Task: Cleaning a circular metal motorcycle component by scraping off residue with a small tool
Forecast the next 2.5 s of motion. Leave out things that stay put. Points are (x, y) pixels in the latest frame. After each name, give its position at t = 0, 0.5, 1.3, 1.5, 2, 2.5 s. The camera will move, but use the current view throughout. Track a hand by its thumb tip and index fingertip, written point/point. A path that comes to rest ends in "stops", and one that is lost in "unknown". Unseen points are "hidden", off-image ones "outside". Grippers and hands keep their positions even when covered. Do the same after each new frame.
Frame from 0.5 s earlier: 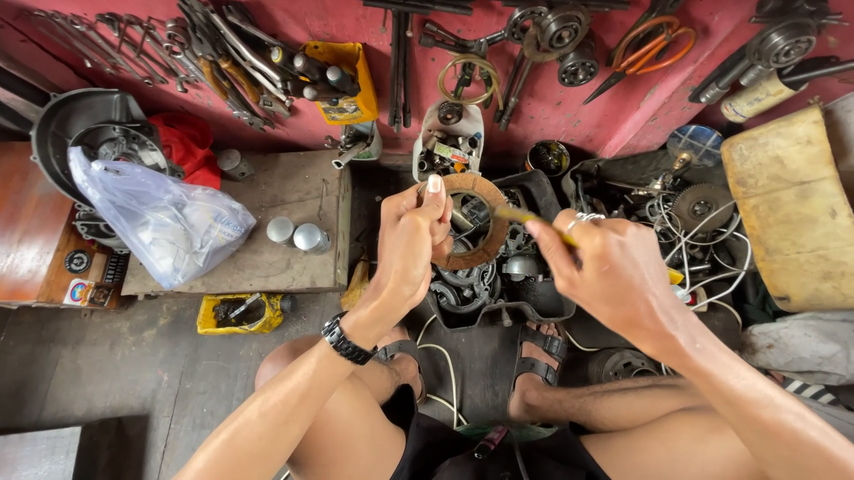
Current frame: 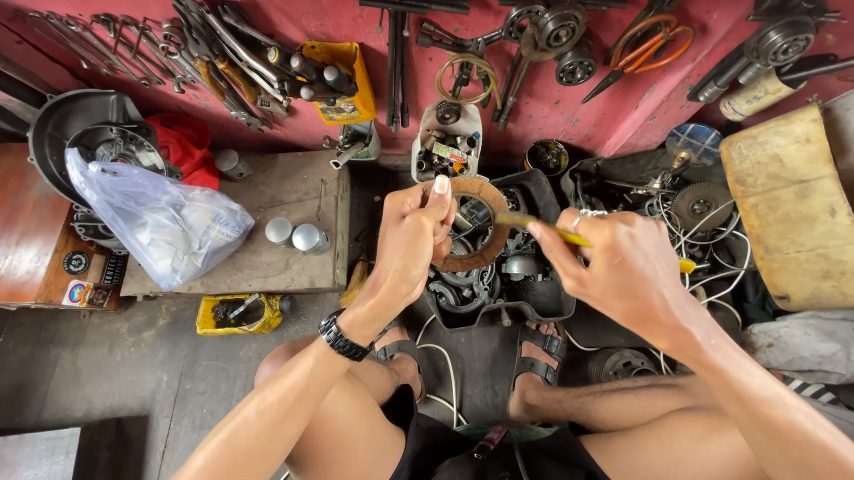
yellow-handled scraping tool: (588, 241) (606, 228) (618, 219) (606, 228) (588, 239) (600, 230)
right hand: (544, 227)/(573, 252) (559, 215)/(587, 236) (569, 204)/(603, 231) (557, 213)/(584, 244) (538, 229)/(562, 256) (553, 215)/(570, 247)

